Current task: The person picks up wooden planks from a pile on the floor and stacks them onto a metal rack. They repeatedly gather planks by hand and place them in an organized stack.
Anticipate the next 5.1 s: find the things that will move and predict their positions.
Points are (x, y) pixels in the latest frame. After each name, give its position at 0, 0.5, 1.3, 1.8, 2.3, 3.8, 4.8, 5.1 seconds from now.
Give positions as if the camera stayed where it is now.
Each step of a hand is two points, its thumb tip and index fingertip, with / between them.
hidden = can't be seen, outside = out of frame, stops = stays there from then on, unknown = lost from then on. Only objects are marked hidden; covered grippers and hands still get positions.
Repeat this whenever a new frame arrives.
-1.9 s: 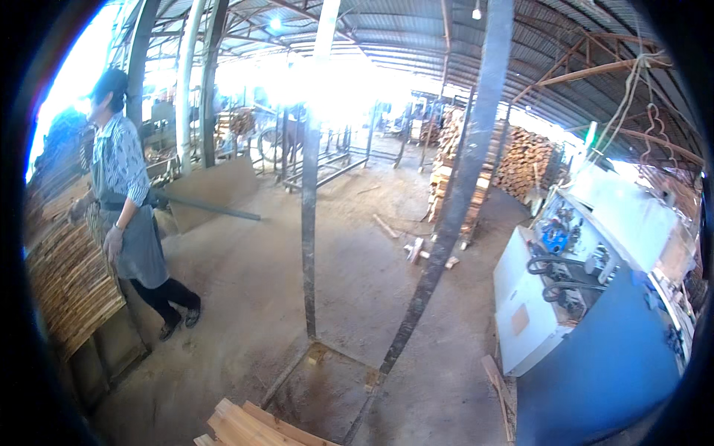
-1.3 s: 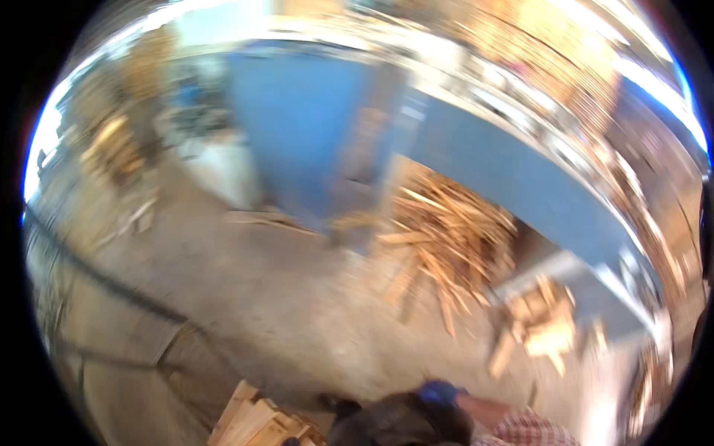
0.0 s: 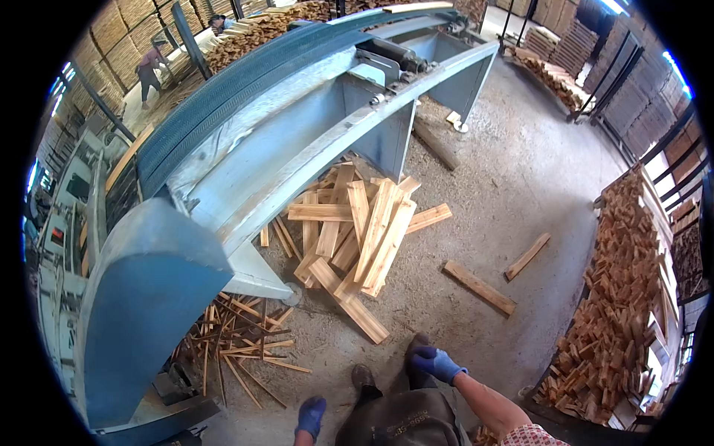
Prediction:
small bundle of pale wooden planks: (379, 234) (379, 234) (395, 252) (423, 288) (427, 312) (428, 337) (431, 335) (412, 341)
pale wooden plank: hidden (385, 221) (388, 230) (371, 234) (371, 234) (400, 277) (428, 308) (419, 314)
left hand: (323, 402)/(321, 399) (356, 305)/(353, 301) (378, 279)/(365, 274) (405, 322)/(395, 318) (404, 330)/(408, 346) (397, 279)/(388, 277) (416, 340)/(410, 332) (390, 325)/(382, 333)
right hand: (415, 363)/(415, 356) (415, 307)/(417, 304) (386, 288)/(388, 288) (417, 317)/(416, 325) (426, 319)/(429, 326) (436, 356)/(420, 358) (431, 342)/(425, 346) (417, 344)/(406, 340)

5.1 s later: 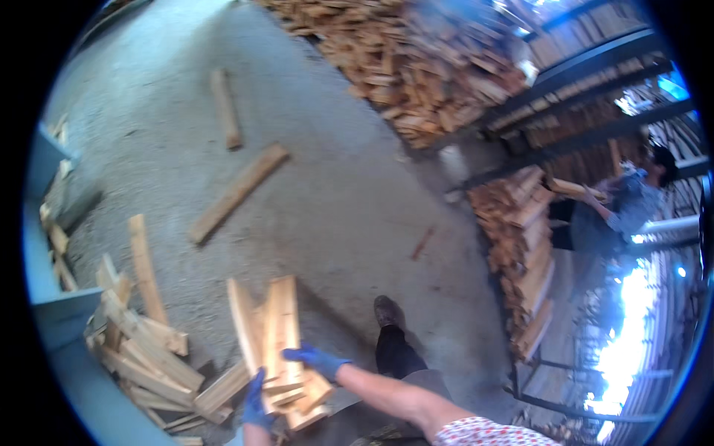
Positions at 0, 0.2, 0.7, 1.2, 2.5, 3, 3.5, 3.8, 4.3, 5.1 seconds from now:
small bundle of pale wooden planks: (284, 351) (314, 354) (552, 308) (547, 228) hidden hidden hidden hidden hidden hidden
pale wooden plank: (244, 340) (280, 343) (551, 285) (548, 210) hidden hidden hidden hidden hidden hidden
straight-grained wooden plank: (225, 387) (225, 387) hidden hidden (234, 381) (224, 397) (150, 356) (156, 340) stops
yellowish plank with a dark knot: hidden hidden hidden hidden hidden hidden hidden hidden (157, 349) (163, 311)
left hand: (262, 372)/(275, 371) (299, 383)/(294, 380) (546, 352)/(535, 352) (507, 307)/(496, 294) (243, 382)/(252, 377) (232, 400)/(238, 397) (200, 409)/(208, 407) (185, 421)/(189, 421) (201, 424)/(202, 418) (171, 378)/(161, 376)
right hand: (287, 351)/(284, 346) (324, 360)/(315, 351) (553, 341)/(539, 329) (510, 306)/(509, 298) (265, 352)/(258, 339) (256, 376)/(260, 363) (180, 357)/(187, 350) (135, 292)/(139, 274) (187, 333)/(193, 332) (165, 302)/(162, 297)

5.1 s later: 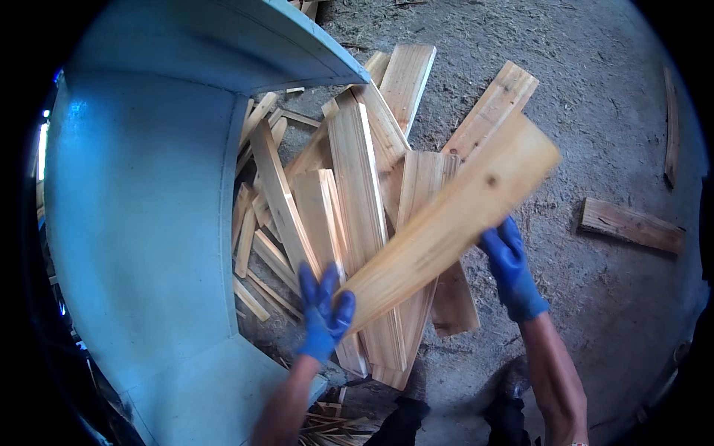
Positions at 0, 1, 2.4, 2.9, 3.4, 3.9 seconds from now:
straight-grained wooden plank: (417, 273) (425, 270) (571, 402) (560, 444) hidden hidden
large bundle of pale wooden planks: (346, 240) (351, 255) (500, 402) outside outside outside
yellowish plank with a dark knot: (446, 223) (380, 224) (542, 356) (527, 416) (507, 438) (490, 443)
wide pale wooden plank: hidden hidden (431, 269) (469, 283) (491, 252) (518, 242)
left hand: (335, 289)/(322, 268) (285, 295)/(304, 291) (422, 429)/(406, 386) outside/(458, 426) outside outside
right hand: (481, 231)/(476, 212) (408, 271)/(422, 245) (562, 422)/(528, 403) outside/(520, 424) outside outside

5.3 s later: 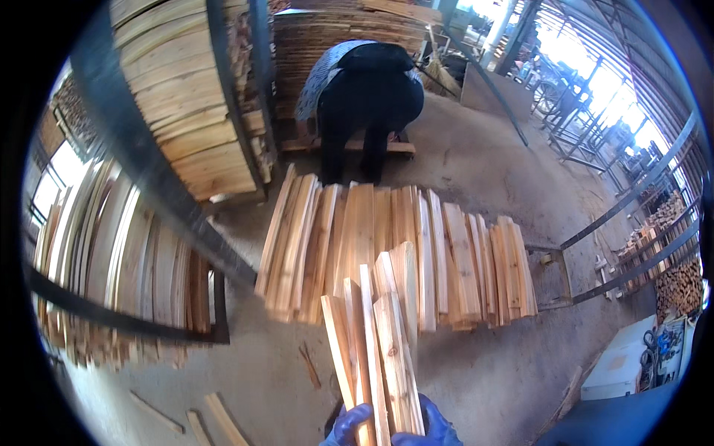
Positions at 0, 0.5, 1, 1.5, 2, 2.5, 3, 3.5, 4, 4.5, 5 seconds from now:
large bundle of pale wooden planks: (374, 351) (386, 146) (362, 204) (383, 197) (362, 216) (334, 263) hidden hidden hidden hidden hidden
left hand: (366, 407)/(375, 405) (338, 266)/(332, 253) (339, 249)/(332, 248) (345, 217)/(347, 225) (344, 260)/(336, 255) (342, 416)/(339, 413) outside outside outside outside outside
right hand: (395, 437)/(407, 400) (408, 283)/(425, 244) (381, 246)/(381, 234) (389, 244)/(390, 242) (405, 265)/(404, 261) (362, 358)/(357, 347) outside/(257, 441) outside outside outside outside

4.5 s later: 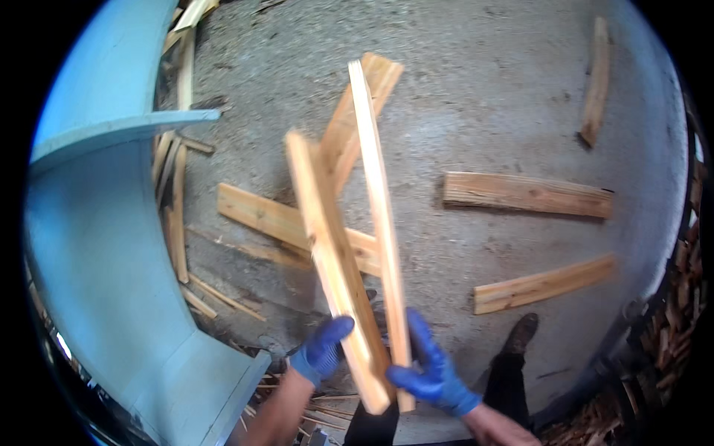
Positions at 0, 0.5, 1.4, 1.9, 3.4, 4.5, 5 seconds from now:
wide pale wooden plank: (382, 234) (438, 348) (462, 364) (462, 318) (397, 342) (447, 344) (437, 355)
thick yellowish wooden plank: (337, 273) (415, 346) (459, 360) (455, 317) (440, 339) (439, 344) (433, 353)
yellowish knotty wooden plank: (299, 229) (299, 229) (299, 229) (308, 243) (417, 340) (459, 344) (453, 352)
orange-toned knotty wooden plank: (346, 128) (346, 128) (346, 128) (346, 128) (331, 171) (449, 335) (450, 345)
narrow tan wooden plank: (547, 285) (547, 285) (547, 285) (547, 285) (547, 285) (535, 282) (557, 334)
left hand: (347, 319)/(361, 302) (426, 412)/(441, 402) (477, 428)/(498, 419) (465, 420)/(482, 415) (464, 409)/(449, 365) (440, 398)/(407, 359) (456, 391)/(421, 358)
right hand: (393, 370)/(414, 312) (470, 428)/(465, 392) (440, 317)/(440, 277) (345, 270)/(341, 242) (352, 174)/(311, 162) (522, 284)/(525, 284) (562, 331)/(558, 323)

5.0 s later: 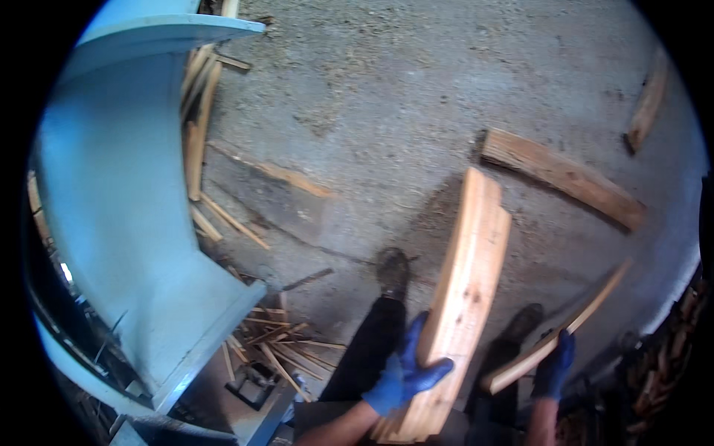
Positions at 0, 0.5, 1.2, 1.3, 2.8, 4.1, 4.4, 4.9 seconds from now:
wide pale wooden plank: (446, 312) (456, 320) (469, 371) (472, 370) outside hidden hidden hidden
thick yellowish wooden plank: (438, 312) (448, 319) (461, 370) (464, 369) outside hidden hidden hidden
yellowish knotty wooden plank: (463, 314) (455, 331) (495, 404) (499, 402) outside hidden hidden hidden
orange-toned knotty wooden plank: (460, 307) (466, 320) (486, 376) (489, 376) outside hidden hidden hidden
narrow tan wooden plank: (558, 334) (478, 311) (478, 354) (480, 353) outside hidden hidden hidden
left hand: (449, 363)/(422, 316) (459, 361)/(436, 314) (500, 354)/(474, 313) (503, 352)/(478, 308) outside outside/(463, 439) (379, 427)/(375, 411) outside/(413, 433)
right hand: (564, 333)/(561, 325) (462, 380)/(493, 346) (505, 371)/(478, 362) (508, 364)/(481, 357) outside outside outside outside

